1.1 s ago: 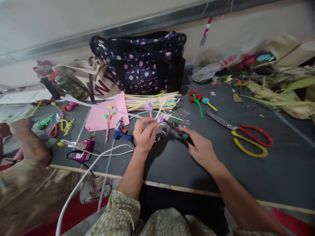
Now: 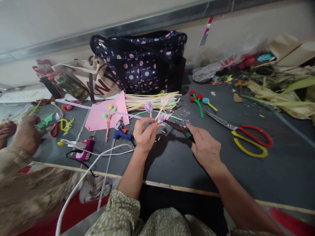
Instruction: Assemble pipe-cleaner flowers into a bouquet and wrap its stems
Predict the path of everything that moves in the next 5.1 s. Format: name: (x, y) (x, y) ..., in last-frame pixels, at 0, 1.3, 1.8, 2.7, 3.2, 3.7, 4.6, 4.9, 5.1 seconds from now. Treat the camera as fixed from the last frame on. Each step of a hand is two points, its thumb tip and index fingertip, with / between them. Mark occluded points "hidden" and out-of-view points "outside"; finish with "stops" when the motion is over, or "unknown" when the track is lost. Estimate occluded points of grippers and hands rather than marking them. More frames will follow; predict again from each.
purple and cream pipe-cleaner bouquet: (156, 117) (155, 117) (156, 117) (156, 117) (159, 118) (157, 118) (158, 118) (161, 121) (162, 121)

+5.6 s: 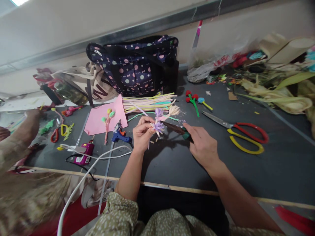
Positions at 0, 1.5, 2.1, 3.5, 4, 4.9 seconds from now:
purple and cream pipe-cleaner bouquet: (157, 123) (154, 121) (150, 118) (159, 121) (163, 124) (163, 124)
green-handled pliers: (182, 132) (189, 128) (181, 132) (185, 147) (186, 145) (184, 150)
left hand: (156, 128)/(156, 129) (155, 126)/(155, 126) (151, 126)/(152, 123) (159, 130)/(161, 127) (162, 131)/(164, 131) (163, 131)/(164, 132)
right hand: (194, 137)/(183, 125) (200, 135)/(191, 120) (181, 145)/(176, 133) (187, 157)/(185, 143) (192, 159)/(188, 142) (185, 161)/(184, 148)

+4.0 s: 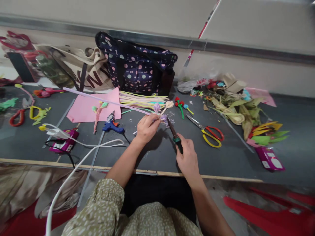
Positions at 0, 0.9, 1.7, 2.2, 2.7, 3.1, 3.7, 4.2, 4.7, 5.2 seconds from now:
green-handled pliers: (175, 136) (174, 140) (177, 141) (175, 146) (174, 146) (173, 146) (174, 144) (173, 147) stops
right hand: (179, 147)/(177, 134) (174, 148)/(173, 139) (178, 151)/(174, 144) (176, 159)/(167, 148) (174, 158)/(166, 148) (174, 158)/(165, 147) (175, 152)/(172, 142) (173, 158)/(165, 148) (170, 158)/(163, 148) (170, 155)/(165, 147)

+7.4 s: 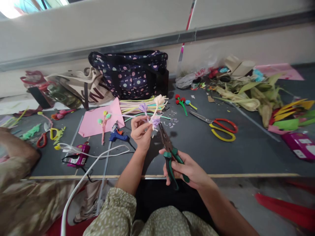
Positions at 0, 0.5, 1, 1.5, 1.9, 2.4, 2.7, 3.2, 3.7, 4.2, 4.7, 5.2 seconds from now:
purple and cream pipe-cleaner bouquet: (152, 118) (151, 119) (153, 118) (153, 116) (155, 118) (156, 118) (157, 118) (158, 119) (160, 122) (161, 121) (158, 122) (160, 127)
green-handled pliers: (169, 149) (169, 149) (171, 148) (172, 148) (171, 147) (172, 147) (172, 147) (174, 150) (175, 152) (177, 151) (180, 153) (179, 153)
left hand: (153, 125)/(152, 124) (152, 126)/(152, 124) (154, 125)/(153, 124) (154, 122)/(153, 121) (156, 123)/(155, 123) (157, 124)/(157, 123) (157, 124)/(157, 123) (156, 125)/(156, 125) (158, 127)/(158, 126) (158, 128)/(159, 127) (155, 127)/(158, 129) (157, 131)/(159, 131)
right hand: (170, 162)/(161, 152) (170, 160)/(162, 150) (171, 157)/(167, 152) (171, 159)/(165, 147) (170, 158)/(164, 147) (171, 156)/(166, 149) (171, 154)/(168, 150) (175, 159)/(170, 155) (177, 161)/(169, 152) (177, 160)/(172, 151) (180, 163)/(173, 153) (180, 165)/(172, 154)

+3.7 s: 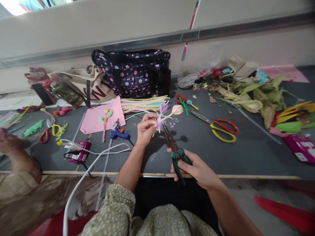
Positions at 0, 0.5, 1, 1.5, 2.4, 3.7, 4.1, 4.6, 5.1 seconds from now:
purple and cream pipe-cleaner bouquet: (160, 121) (162, 120) (159, 121) (161, 126) (162, 128) (151, 121) (153, 121) stops
left hand: (159, 125)/(159, 124) (159, 126)/(159, 125) (156, 125)/(158, 128) (157, 130)/(160, 130) (157, 131)/(161, 132) (151, 127)/(152, 125) (152, 126)/(153, 124) stops
right hand: (176, 160)/(169, 150) (177, 159)/(172, 150) (179, 162)/(173, 152) (180, 163)/(172, 152) (181, 162)/(176, 153) (173, 165)/(165, 156) (171, 164)/(164, 155) (170, 160)/(164, 151) (169, 160)/(163, 149)

